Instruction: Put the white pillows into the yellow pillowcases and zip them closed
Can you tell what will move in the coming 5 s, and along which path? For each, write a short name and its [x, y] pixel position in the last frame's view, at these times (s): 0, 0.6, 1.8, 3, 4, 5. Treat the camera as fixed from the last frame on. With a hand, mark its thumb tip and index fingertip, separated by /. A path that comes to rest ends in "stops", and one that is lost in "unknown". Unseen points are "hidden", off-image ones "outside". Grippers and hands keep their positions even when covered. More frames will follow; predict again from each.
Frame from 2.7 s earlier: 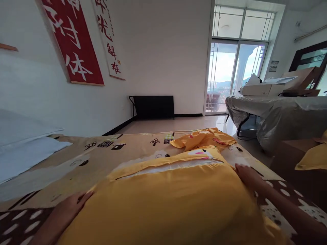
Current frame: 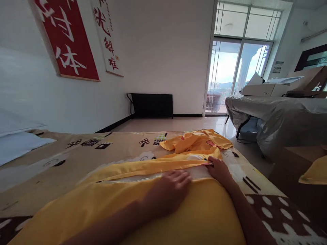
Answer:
yellow pillowcase: [153, 208] [148, 226] [114, 227] [144, 208] [155, 217] [161, 221]
white pillow: [151, 177] [179, 181] [141, 183] [136, 193] [144, 182] [128, 190]
left hand: [185, 187]/[190, 184] [65, 164]/[61, 181] [74, 196]/[63, 209] [198, 203]/[202, 186] [205, 193]/[212, 192] [200, 177]/[204, 174]
right hand: [206, 164]/[207, 167] [222, 173]/[212, 162] [186, 177]/[186, 179] [195, 167]/[190, 164] [200, 171]/[194, 164] [203, 166]/[197, 158]

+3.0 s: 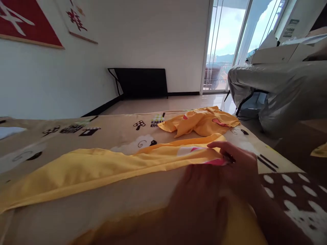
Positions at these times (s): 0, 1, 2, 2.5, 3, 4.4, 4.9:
yellow pillowcase: [148, 218] [165, 219] [172, 218] [175, 210] [174, 209] [166, 211] [169, 211]
white pillow: [133, 194] [143, 173] [123, 186] [102, 187] [108, 192] [104, 194] [107, 196]
left hand: [225, 199]/[225, 175] [223, 179]/[230, 177] [213, 160]/[218, 157] [218, 153]/[217, 148] [216, 160]/[218, 160] [207, 163]/[212, 161] [211, 166]/[215, 149]
right hand: [217, 153]/[208, 149] [219, 155]/[209, 148] [221, 149]/[211, 139] [225, 150]/[213, 137] [222, 144]/[212, 134] [220, 146]/[211, 137] [222, 145]/[211, 138]

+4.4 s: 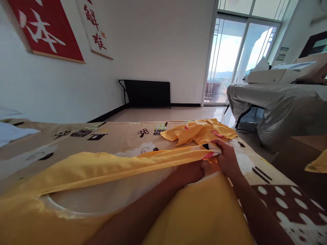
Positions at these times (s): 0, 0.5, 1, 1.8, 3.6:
yellow pillowcase: [166, 211] [169, 212] [169, 216] [170, 216] [173, 213]
white pillow: [115, 191] [117, 194] [117, 194] [118, 194] [124, 190]
left hand: [204, 170]/[209, 168] [208, 173]/[212, 158] [210, 172]/[214, 154] [207, 170]/[212, 156] [204, 159]/[203, 149]
right hand: [215, 155]/[208, 146] [217, 154]/[208, 147] [216, 153]/[207, 149] [213, 153]/[205, 147] [206, 156]/[200, 154]

